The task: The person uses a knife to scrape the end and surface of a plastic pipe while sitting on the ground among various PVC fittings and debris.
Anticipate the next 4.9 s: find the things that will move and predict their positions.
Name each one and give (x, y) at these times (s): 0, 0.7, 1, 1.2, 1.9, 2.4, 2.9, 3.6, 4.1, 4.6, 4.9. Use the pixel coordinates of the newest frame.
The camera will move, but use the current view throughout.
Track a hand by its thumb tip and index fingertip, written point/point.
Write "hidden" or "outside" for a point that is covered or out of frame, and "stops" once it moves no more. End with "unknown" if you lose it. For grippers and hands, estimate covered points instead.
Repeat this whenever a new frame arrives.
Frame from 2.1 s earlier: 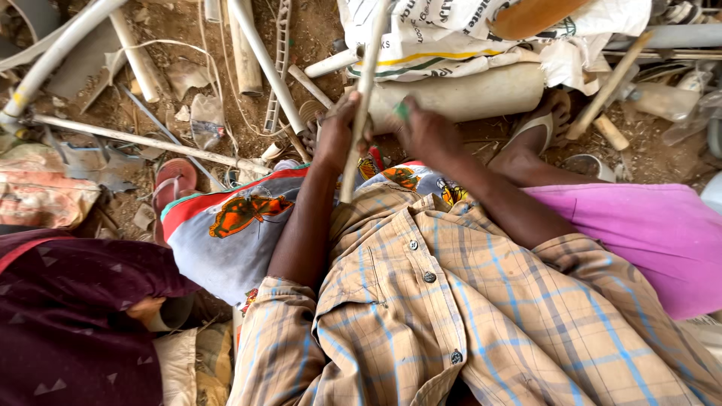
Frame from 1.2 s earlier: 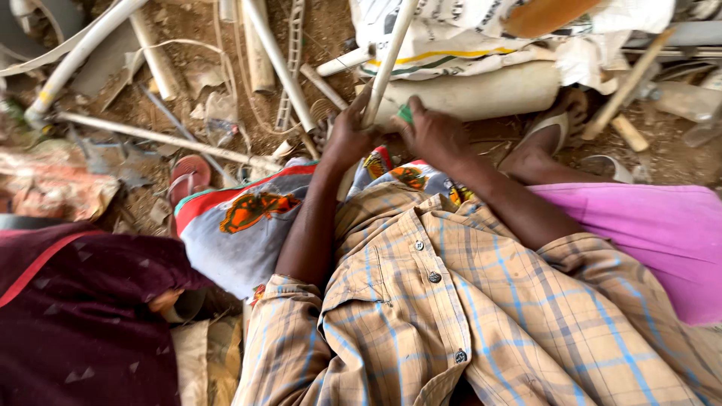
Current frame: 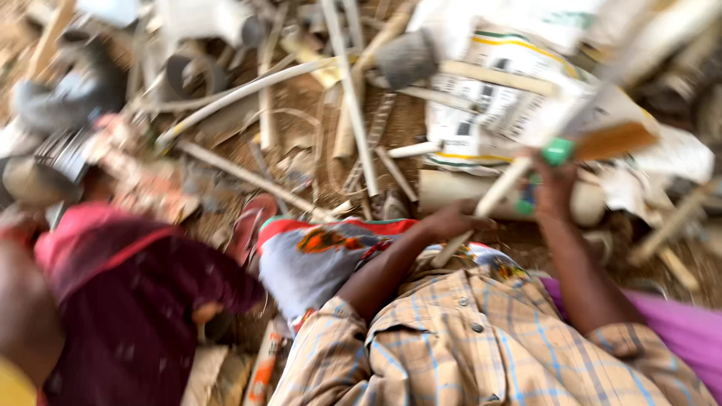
green-handled knife: (561, 144) (551, 153) (505, 187) (505, 186) (507, 183) (565, 169) (590, 163) (521, 174) (611, 167) (587, 171) (588, 188)
thin white plastic pipe: (519, 169) (511, 145) (502, 133) (495, 156) (488, 150) (522, 157) (538, 162) (499, 133) (457, 107) hidden hidden
left hand: (493, 229)/(501, 209) (476, 193)/(464, 184) (473, 187)/(462, 182) (473, 189)/(460, 183) (468, 192)/(460, 195) (483, 209)/(478, 217) (489, 219)/(481, 227) (474, 185)/(463, 184) (466, 157)/(461, 152) (376, 131)/(362, 123) (384, 141)/(375, 146)
right hand: (543, 150)/(561, 141) (535, 166)/(542, 168) (499, 191)/(515, 203) (511, 169)/(524, 176) (503, 188)/(516, 181) (542, 176)/(560, 175) (564, 168)/(572, 171) (523, 178)/(531, 179) (594, 161)/(589, 163) (575, 168)/(572, 172) (571, 186)/(576, 188)

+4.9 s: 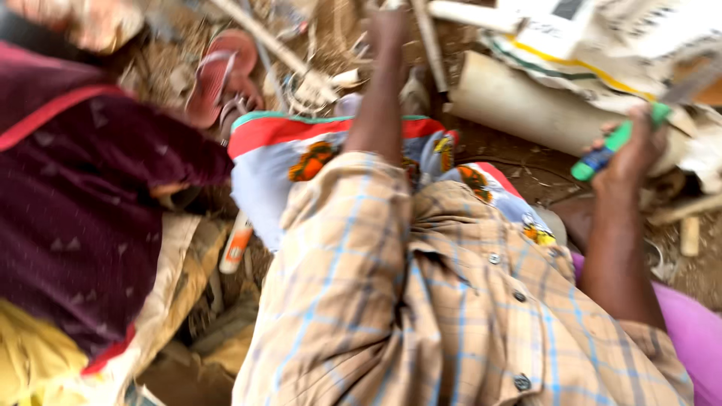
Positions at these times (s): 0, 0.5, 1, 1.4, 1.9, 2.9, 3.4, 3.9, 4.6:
green-handled knife: (658, 112) (639, 164) (619, 146) (625, 97) (620, 86) (490, 117) (572, 82) (627, 69) (519, 64)
dirty beige plastic pipe: (265, 39) (265, 39) (265, 39) (227, 57) outside hidden hidden outside hidden
right hand: (639, 107)/(640, 109) (661, 138)/(647, 134) (628, 129)/(620, 126) (607, 101)/(606, 103) (609, 83)/(599, 89) (498, 124)/(501, 118) (551, 95)/(553, 89) (589, 72)/(577, 81) (538, 90)/(536, 87)

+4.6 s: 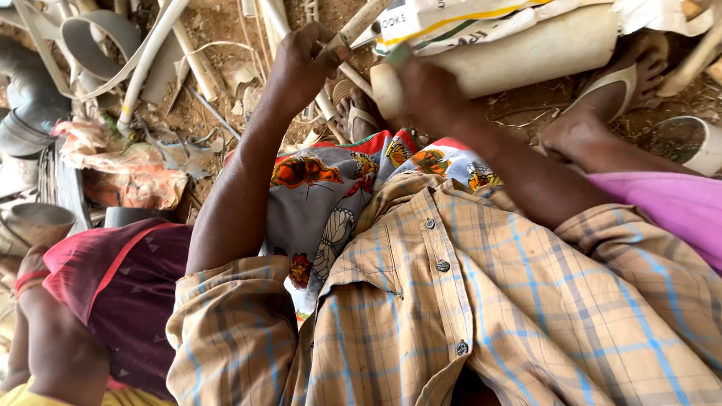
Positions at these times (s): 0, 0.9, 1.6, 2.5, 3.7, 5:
green-handled knife: (397, 53) hidden (372, 75) (378, 86) (427, 48) (458, 24)
dirty beige plastic pipe: (361, 23) (347, 45) (359, 24) (338, 50) (347, 35) (358, 30)
left hand: (345, 48)/(336, 43) (328, 93)/(311, 80) (333, 81)/(311, 56) (306, 101)/(298, 83) (301, 108)/(294, 87) (303, 102)/(284, 90)
right hand: (426, 64)/(426, 61) (448, 39)/(455, 37) (398, 86)/(407, 80) (402, 102)/(409, 81) (411, 74)/(415, 72) (436, 51)/(441, 45)

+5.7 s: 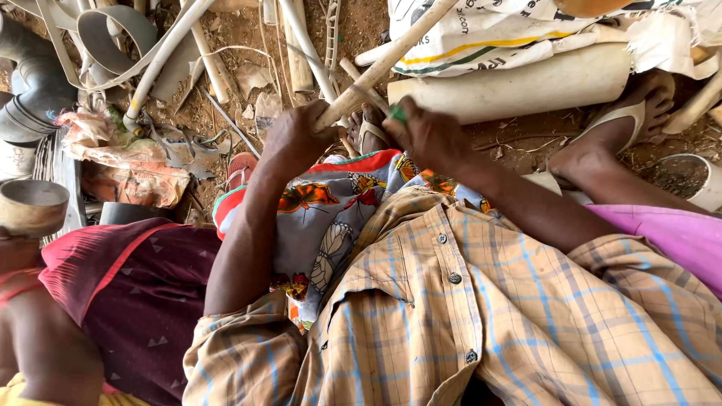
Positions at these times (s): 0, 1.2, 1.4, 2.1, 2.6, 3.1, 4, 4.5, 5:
green-handled knife: (393, 112) (388, 110) (481, 34) (405, 95) (434, 63) (461, 51) (441, 68) (396, 98) (396, 102)
dirty beige plastic pipe: (391, 56) (410, 33) (416, 25) (404, 37) (400, 40) (404, 39) (406, 31) (407, 23) (399, 37)
left hand: (341, 130)/(324, 125) (344, 109)/(336, 79) (348, 106)/(335, 82) (352, 105)/(344, 82) (352, 107)/(346, 81) (350, 107)/(335, 88) (337, 109)/(336, 87) (343, 104)/(341, 84) (348, 109)/(340, 85)
right hand: (412, 114)/(417, 100) (413, 110)/(424, 108) (444, 69)/(451, 72) (403, 103)/(420, 92) (419, 87)/(423, 79) (438, 72)/(440, 80) (429, 82)/(433, 98) (415, 101)/(419, 98) (411, 108)/(419, 104)

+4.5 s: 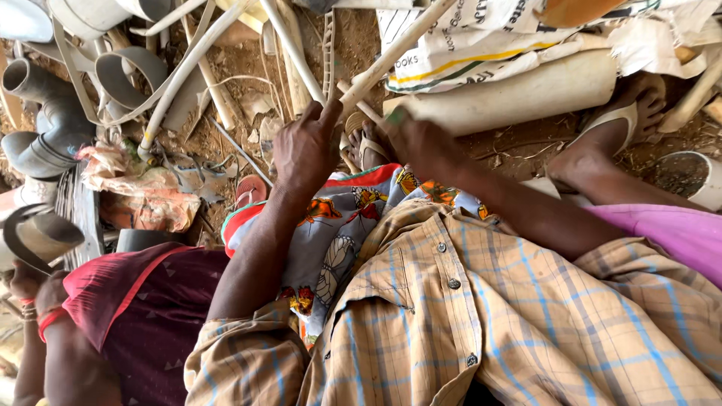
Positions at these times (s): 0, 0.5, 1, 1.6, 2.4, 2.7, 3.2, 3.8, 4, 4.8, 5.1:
green-handled knife: (393, 118) (394, 122) (437, 80) (435, 75) (431, 90) (433, 85) (389, 109) (375, 96) (381, 78) (396, 53) (398, 72)
dirty beige plastic pipe: (397, 51) (390, 64) (387, 64) (393, 52) (390, 56) (389, 69) (343, 107) (362, 120) (395, 90) (397, 79) (427, 81)
left hand: (341, 128)/(338, 110) (346, 132)/(337, 111) (342, 131)/(333, 112) (336, 131)/(337, 111) (337, 131)/(326, 102) (338, 143)/(332, 116) (313, 143)/(323, 134) (315, 163)/(315, 144) (288, 153)/(281, 140) (332, 121)/(320, 101) (321, 107)/(318, 100)
right hand: (411, 121)/(415, 118) (408, 128)/(415, 123) (416, 99)/(422, 100) (425, 93)/(431, 97) (414, 109)/(421, 113) (404, 109)/(420, 110) (383, 120)/(399, 116) (377, 121)/(383, 88) (383, 107)/(389, 77) (398, 94)/(402, 67) (405, 106)/(407, 79)

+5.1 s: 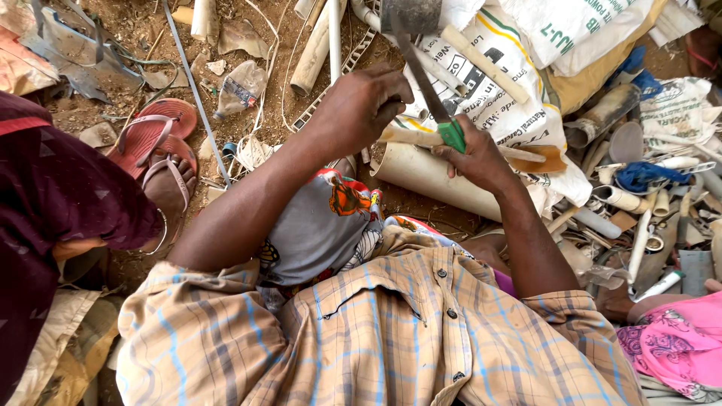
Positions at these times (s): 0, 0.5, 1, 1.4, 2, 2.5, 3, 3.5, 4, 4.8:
green-handled knife: (446, 122) (471, 93) (439, 129) (437, 121) (447, 146) (448, 145) (454, 148) (460, 148) (456, 149) (425, 144)
dirty beige plastic pipe: (463, 144) (475, 122) (443, 98) (451, 106) (447, 106) (445, 106) (441, 103) (445, 100) (446, 108) (482, 122)
left hand: (395, 103)/(399, 96) (408, 118)/(425, 70) (338, 15)/(353, 20) (280, 20)/(318, 40) (276, 22)/(308, 43) (284, 26)/(311, 44) (292, 30)/(324, 40) (335, 31)/(350, 32) (330, 21)/(342, 24) (339, 29)/(346, 56)
right hand: (435, 150)/(446, 131) (457, 121)/(467, 106) (435, 131)/(427, 141) (429, 137)/(420, 133) (426, 152)/(426, 152) (431, 152)/(428, 155) (441, 148)/(436, 154) (442, 153)/(437, 158) (444, 147)/(440, 149) (418, 153)/(424, 152)

